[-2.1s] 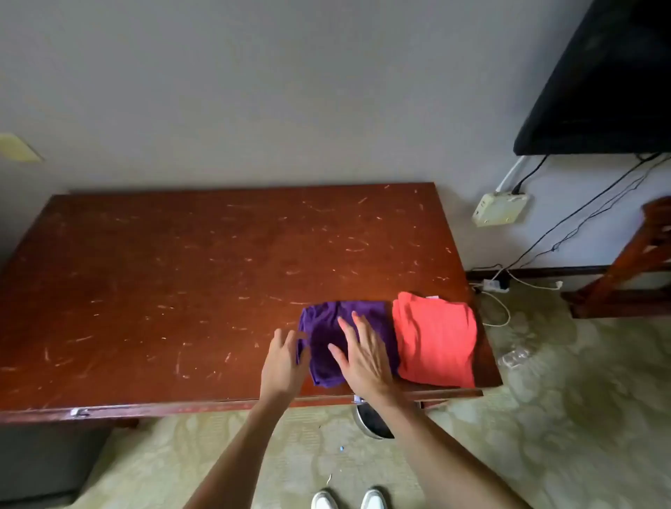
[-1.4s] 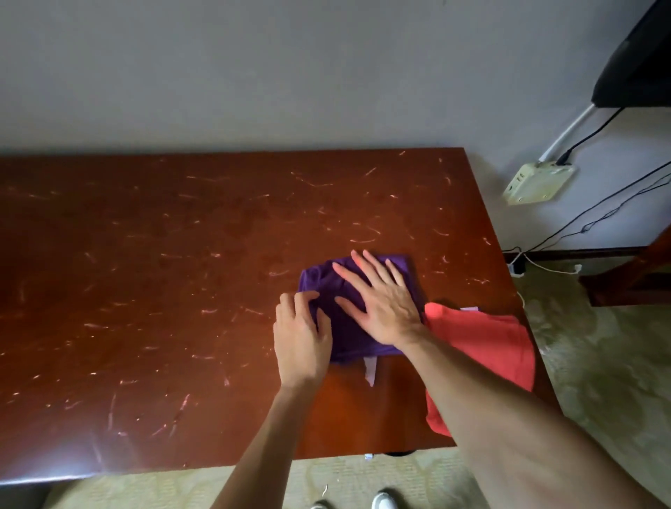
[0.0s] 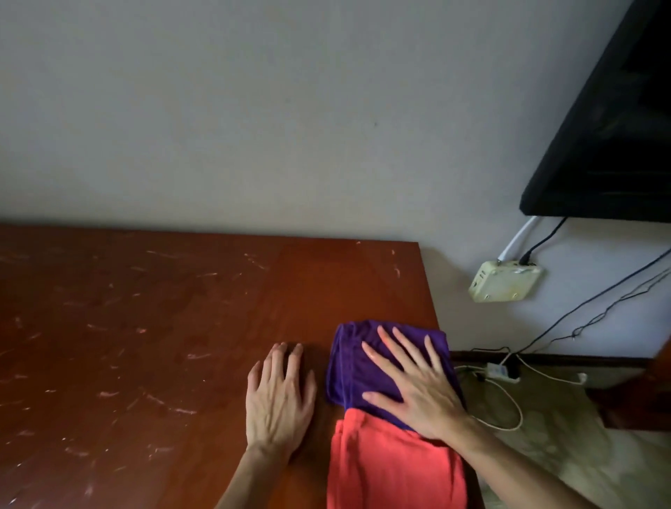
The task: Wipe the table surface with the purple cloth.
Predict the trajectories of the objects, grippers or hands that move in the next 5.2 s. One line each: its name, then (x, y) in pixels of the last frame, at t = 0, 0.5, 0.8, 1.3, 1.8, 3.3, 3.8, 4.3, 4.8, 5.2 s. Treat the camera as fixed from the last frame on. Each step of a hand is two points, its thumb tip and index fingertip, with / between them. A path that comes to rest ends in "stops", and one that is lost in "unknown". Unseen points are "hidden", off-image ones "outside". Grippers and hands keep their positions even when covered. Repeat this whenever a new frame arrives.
purple cloth: (392, 374) (379, 271) (380, 263) (389, 377) (322, 263) (177, 377) (215, 273) (171, 346) outside (112, 319)
left hand: (309, 374)/(299, 351) (321, 352)/(314, 329) (323, 351)/(316, 328) (282, 375)/(281, 350) (278, 374)/(280, 347) (0, 506)/outside outside outside outside outside
right hand: (366, 393)/(367, 342) (360, 271)/(364, 244) (359, 267)/(367, 239) (364, 407)/(365, 351) (299, 269)/(308, 241) (129, 391)/(175, 340) (180, 285)/(208, 252) (131, 369)/(160, 318) outside/(35, 464) (63, 330)/(107, 291)

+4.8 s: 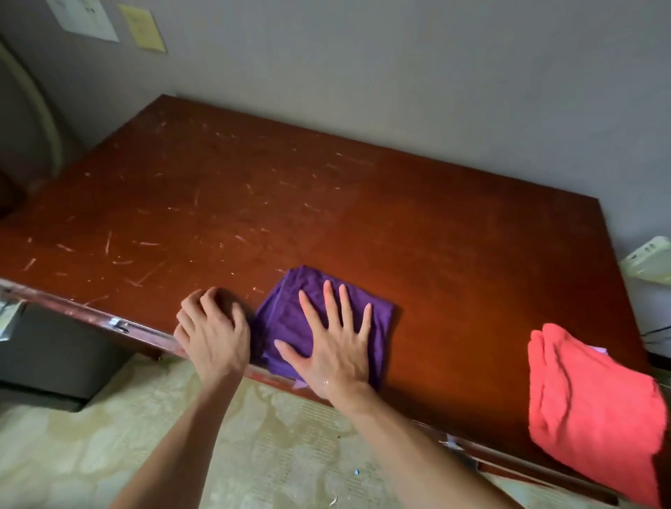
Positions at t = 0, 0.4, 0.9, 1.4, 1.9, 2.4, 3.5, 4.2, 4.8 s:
purple cloth: (323, 331) (330, 203) (335, 156) (294, 240) (260, 254) (289, 140) (183, 290) (230, 135) (173, 180)
left hand: (234, 305)/(218, 297) (215, 301)/(200, 289) (213, 302)/(200, 290) (207, 302)/(199, 293) (150, 286)/(128, 292) (142, 294)/(127, 301) (101, 285)/(90, 291) (65, 268)/(50, 263) (57, 264)/(52, 262)
right hand: (280, 340)/(305, 291) (296, 202)/(319, 179) (311, 163)/(322, 142) (263, 265)/(269, 223) (227, 270)/(238, 228) (261, 144)/(278, 126) (127, 314)/(161, 264) (203, 140)/(220, 118) (136, 192)/(161, 161)

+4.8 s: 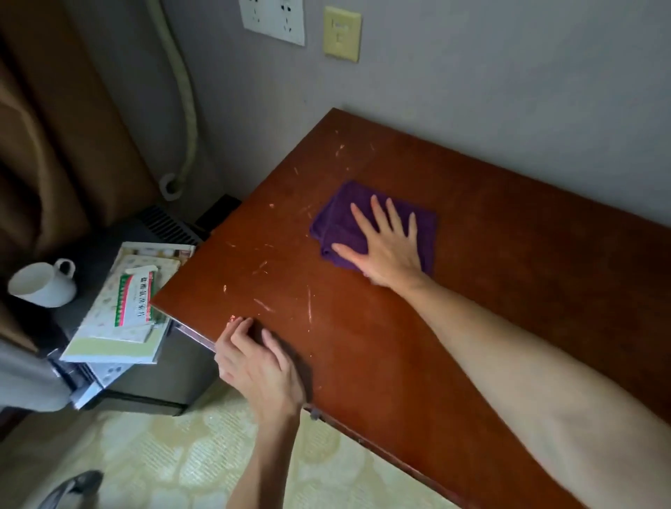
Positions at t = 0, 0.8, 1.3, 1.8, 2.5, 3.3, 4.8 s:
purple cloth: (374, 231) (296, 260) (351, 153) (339, 155) (238, 286) (348, 131) (418, 166)
left hand: (264, 332)/(252, 323) (195, 273)/(187, 269) (182, 279)/(189, 265) (179, 278)/(186, 269) (165, 271)/(174, 265) (258, 250)/(257, 228) (330, 264)/(331, 238)
right hand: (337, 243)/(357, 203) (255, 266)/(283, 225) (320, 154)/(342, 133) (305, 160)/(331, 136) (190, 300)/(216, 252) (319, 129)/(340, 112) (393, 167)/(411, 147)

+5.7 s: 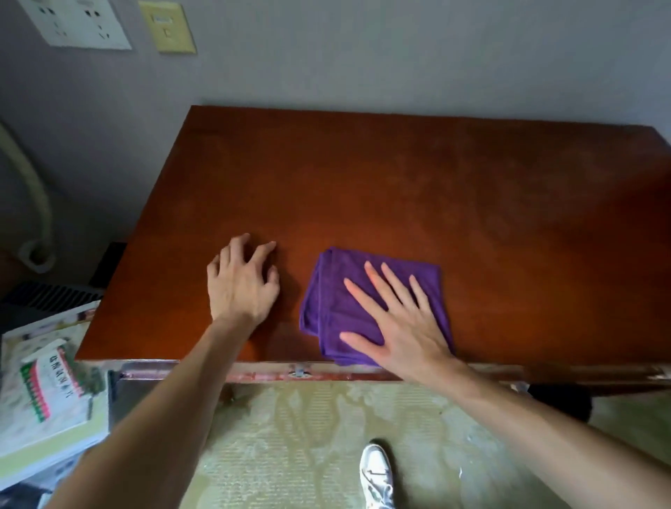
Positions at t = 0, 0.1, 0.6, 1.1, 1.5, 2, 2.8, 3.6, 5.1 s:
purple cloth: (374, 309) (380, 318) (381, 177) (389, 137) (464, 250) (483, 234) (489, 183) (565, 213) (605, 199)
left hand: (271, 268)/(268, 247) (293, 273)/(292, 247) (348, 218)/(342, 196) (381, 218)/(378, 201) (380, 222)/(377, 202) (407, 230)/(398, 206) (412, 229)/(401, 209) (517, 248)/(496, 227) (561, 234)/(544, 217)
right hand: (345, 329)/(350, 276) (348, 341)/(354, 287) (358, 184)/(364, 155) (370, 143)/(375, 121) (441, 251)/(446, 219) (462, 242)/(469, 210) (473, 186)/(477, 162) (548, 212)/(553, 189) (592, 199)/(593, 178)

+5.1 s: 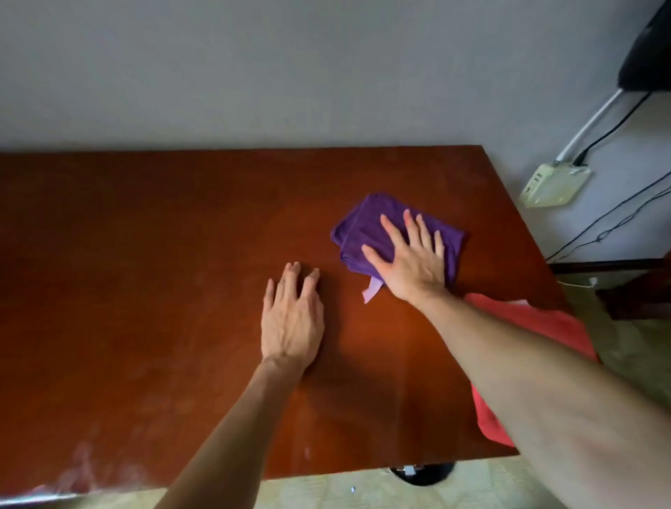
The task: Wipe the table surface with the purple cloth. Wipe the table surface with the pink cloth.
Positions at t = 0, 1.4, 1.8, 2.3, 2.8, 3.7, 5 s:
purple cloth: (398, 241) (456, 188) (429, 177) (377, 330) (390, 391) (386, 384) (386, 384)
pink cloth: (529, 357) (529, 357) (529, 357) (529, 357) (529, 357) (480, 205) (451, 285)
left hand: (315, 296)/(313, 272) (342, 271)/(337, 247) (347, 267)/(339, 246) (287, 307)/(288, 294) (356, 422)/(363, 393) (430, 313)/(423, 288) (294, 295)/(287, 275)
right hand: (366, 247)/(385, 217) (434, 195)/(446, 169) (399, 180)/(416, 159) (348, 362)/(356, 308) (422, 383)/(419, 338) (451, 198)/(445, 176) (416, 279)/(412, 244)

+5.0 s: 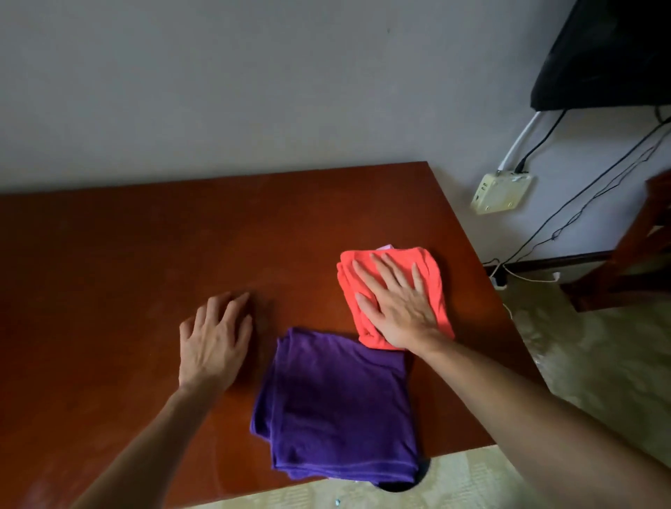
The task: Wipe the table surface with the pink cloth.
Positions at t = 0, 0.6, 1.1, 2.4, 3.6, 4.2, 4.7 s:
pink cloth: (394, 297) (363, 187) (329, 263) (285, 210) (225, 196) (176, 417) (158, 383)
left hand: (246, 318)/(241, 300) (254, 321)/(249, 300) (239, 322)/(242, 306) (181, 313)/(189, 294) (85, 335)/(97, 308) stops
right hand: (360, 294)/(357, 261) (338, 186)/(337, 166) (300, 267)/(298, 235) (259, 210)/(260, 185) (201, 200)/(205, 179) (143, 428)/(135, 376) (123, 398)/(124, 347)

